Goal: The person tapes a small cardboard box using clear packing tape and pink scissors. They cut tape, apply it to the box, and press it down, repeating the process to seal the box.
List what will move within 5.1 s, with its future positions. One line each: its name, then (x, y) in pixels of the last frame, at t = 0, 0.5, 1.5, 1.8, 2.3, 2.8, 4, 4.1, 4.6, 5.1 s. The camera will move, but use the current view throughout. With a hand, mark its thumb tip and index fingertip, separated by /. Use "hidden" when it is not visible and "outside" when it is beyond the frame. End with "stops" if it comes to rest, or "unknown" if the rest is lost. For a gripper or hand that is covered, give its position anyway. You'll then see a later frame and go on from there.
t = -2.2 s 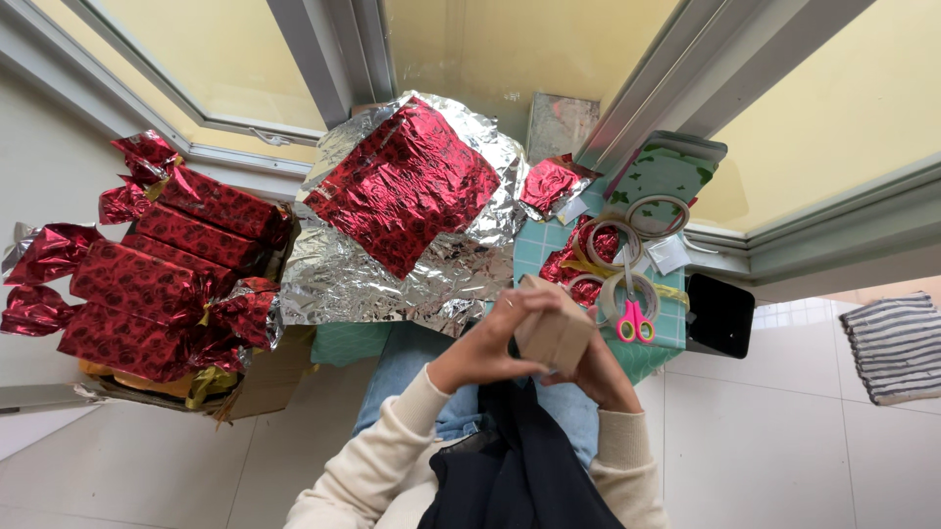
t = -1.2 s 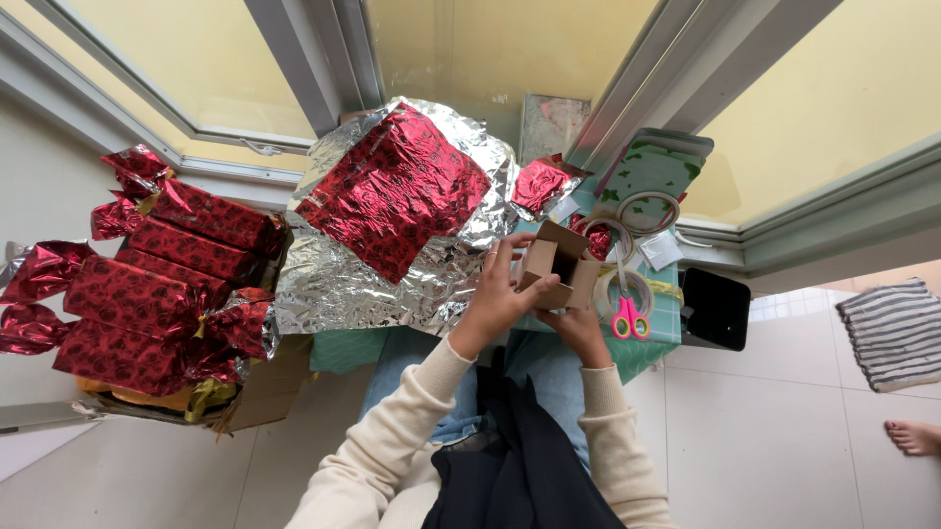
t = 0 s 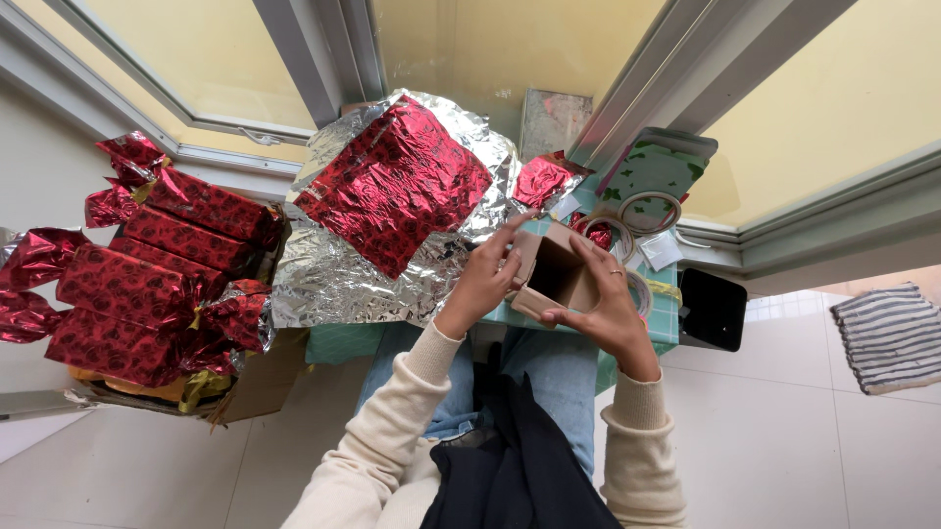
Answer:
left hand: (517, 252)/(532, 213) (547, 312)/(551, 224) (544, 300)/(548, 227) (545, 297)/(546, 225) (544, 305)/(534, 212) (519, 300)/(504, 214) (467, 315)/(473, 311) (468, 316)/(475, 313) (475, 328)/(481, 327) (459, 346)/(477, 351)
right hand: (538, 321)/(571, 235) (549, 313)/(561, 239) (546, 287)/(568, 234) (549, 286)/(569, 233) (562, 302)/(603, 223) (604, 297)/(617, 234) (554, 325)/(553, 319) (562, 324)/(561, 318) (654, 256)/(656, 249) (634, 253)/(672, 240)

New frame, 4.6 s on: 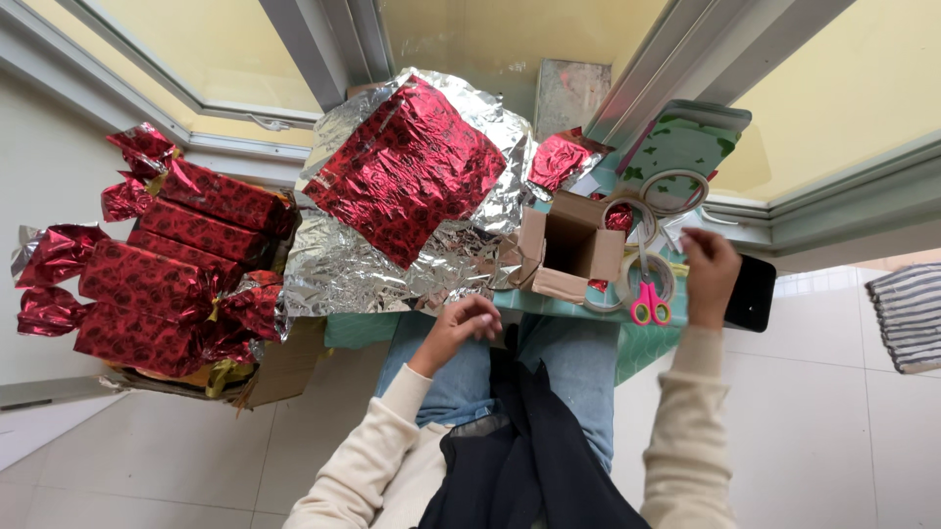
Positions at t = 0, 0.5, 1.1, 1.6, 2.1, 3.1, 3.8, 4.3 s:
small cardboard box: (569, 248) (569, 248) (569, 248) (569, 248) (569, 248) (580, 258) (579, 256) (566, 268)
small white packet: (681, 229) (682, 227) (689, 236) (652, 219) hidden hidden hidden hidden
left hand: (492, 317)/(498, 316) (475, 333)/(494, 338) (476, 333)/(494, 334) (477, 334)/(495, 335) (477, 335)/(496, 336) (576, 296)/(554, 202) (581, 282)/(600, 226) (571, 264)/(597, 222)
right hand: (682, 239)/(684, 231) (659, 234)/(701, 219) (677, 238)/(705, 226) (643, 225)/(667, 224) (575, 247)/(595, 231) (573, 298)/(607, 235) (562, 280)/(591, 236) (597, 261)/(587, 219)

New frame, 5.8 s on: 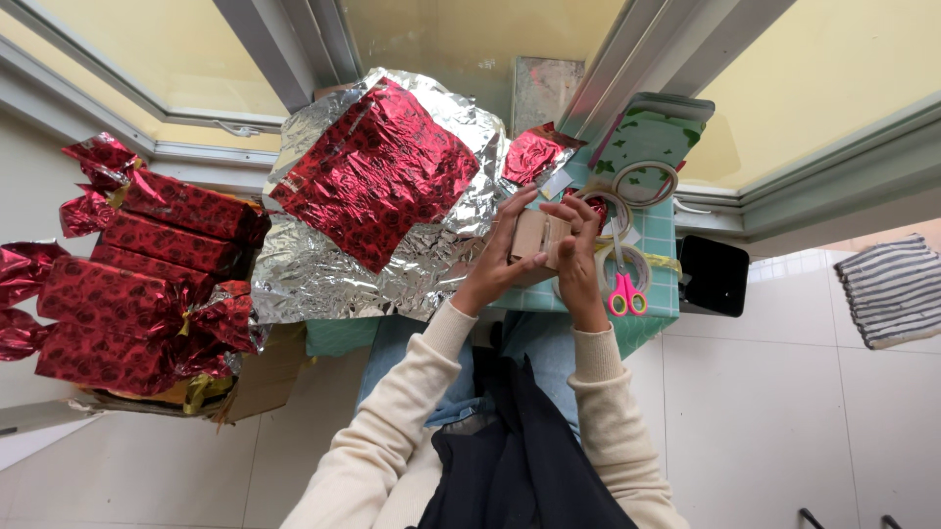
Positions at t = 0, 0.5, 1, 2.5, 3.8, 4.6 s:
pink scissors: (623, 287) (623, 284) (634, 296) (685, 289) (686, 354) (664, 343)
roll of clear packing tape: (622, 272) (622, 272) (628, 275) (615, 299) (578, 307) (570, 307)
left hand: (547, 256)/(537, 193) (576, 350)/(582, 330) (621, 287)/(606, 268) (608, 347)/(613, 314) (619, 356)/(607, 316) (609, 344)/(599, 312)
right hand: (571, 241)/(569, 198) (622, 300)/(638, 291) (623, 315)/(639, 300) (669, 276)/(662, 270) (619, 332)/(665, 332) (609, 324)/(652, 328)

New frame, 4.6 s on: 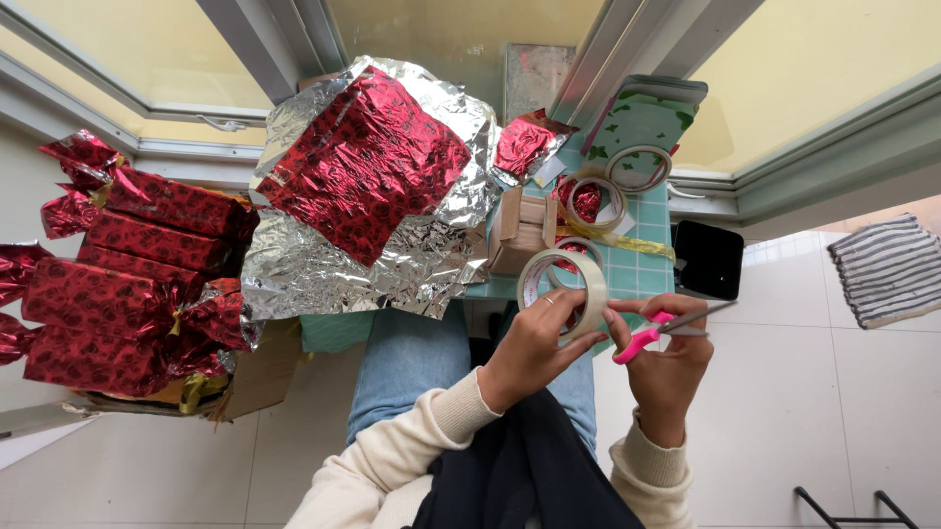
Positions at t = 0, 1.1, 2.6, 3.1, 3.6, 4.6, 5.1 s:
pink scissors: (657, 329) (654, 318) (667, 344) (648, 337) (663, 264) (622, 193) (592, 186)
roll of clear packing tape: (562, 295) (558, 296) (577, 346) (549, 357) (528, 355) (512, 292) (537, 299)
left hand: (602, 332)/(591, 300) (597, 330)/(587, 298) (594, 399)/(593, 314) (567, 418)/(573, 309) (540, 397)/(525, 307) (507, 274)/(520, 282) (564, 331)/(525, 254)
right hand: (602, 311)/(645, 315) (599, 303)/(645, 315) (608, 333)/(651, 342) (576, 319)/(629, 313) (568, 260)/(637, 246) (553, 199)/(594, 187) (532, 200)/(571, 186)

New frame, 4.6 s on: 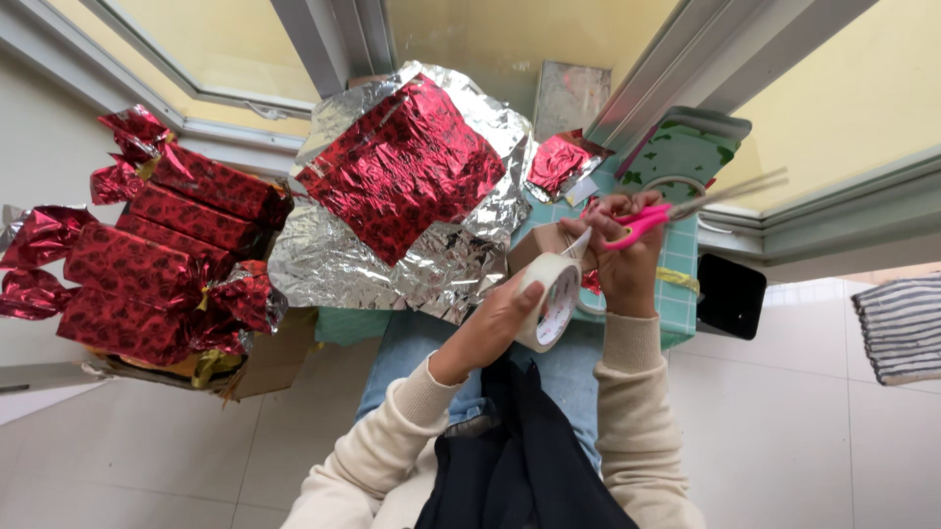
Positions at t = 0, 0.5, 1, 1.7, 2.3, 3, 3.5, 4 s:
pink scissors: (665, 215) (634, 205) (607, 206) (646, 219) (650, 239) (603, 205) (615, 206) (603, 192)
roll of clear packing tape: (544, 301) (570, 311) (559, 318) (563, 307) (564, 319) (564, 327) (561, 323) (559, 316)
left hand: (543, 282)/(552, 293) (596, 345)/(560, 265) (595, 379)/(553, 260) (595, 353)/(558, 259) (597, 362)/(551, 258) (592, 378)/(566, 278) (590, 358)/(557, 277) (587, 344)/(557, 275)
right hand: (593, 213)/(636, 206) (571, 213)/(612, 203) (551, 216)/(594, 210) (587, 212)/(625, 218) (591, 219)/(628, 233) (573, 209)/(596, 200) (571, 206)/(600, 199) (560, 222)/(586, 200)

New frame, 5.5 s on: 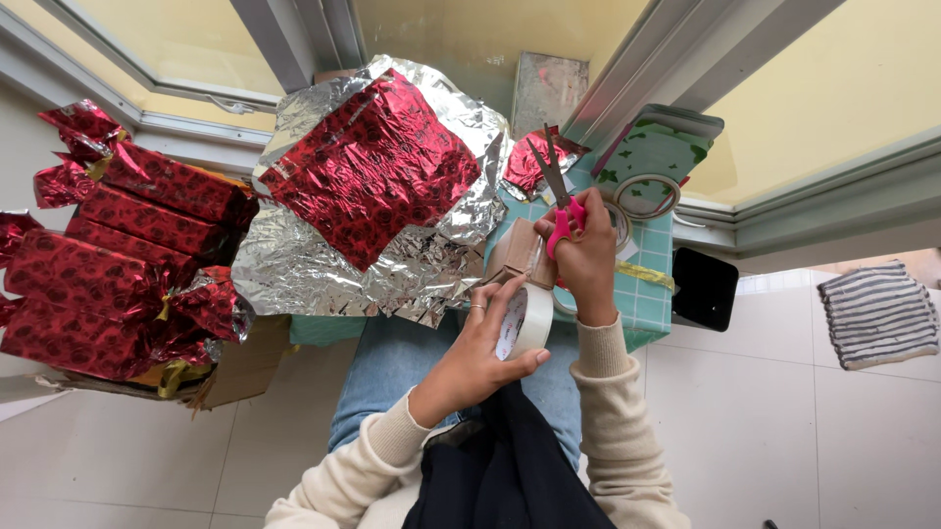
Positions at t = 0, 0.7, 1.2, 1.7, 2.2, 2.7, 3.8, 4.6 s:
pink scissors: (565, 210) (559, 253) (556, 254) (550, 272) (615, 341) (581, 347) (560, 317) (558, 321)
roll of clear packing tape: (523, 323) (521, 319) (516, 324) (509, 330) (501, 314) (491, 307) (489, 310) (503, 342)
left hand: (550, 356)/(525, 276) (545, 355)/(525, 274) (533, 358)/(507, 278) (529, 360)/(509, 283) (521, 333)/(505, 267) (511, 327)/(499, 265) (503, 324)/(499, 265) (522, 351)/(521, 307)
right hand: (527, 223)/(558, 214) (526, 272)/(563, 253) (529, 265)/(562, 251) (518, 283)/(554, 267) (576, 362)/(600, 333) (567, 383)/(593, 374) (549, 344)/(566, 346) (547, 355)/(570, 347)

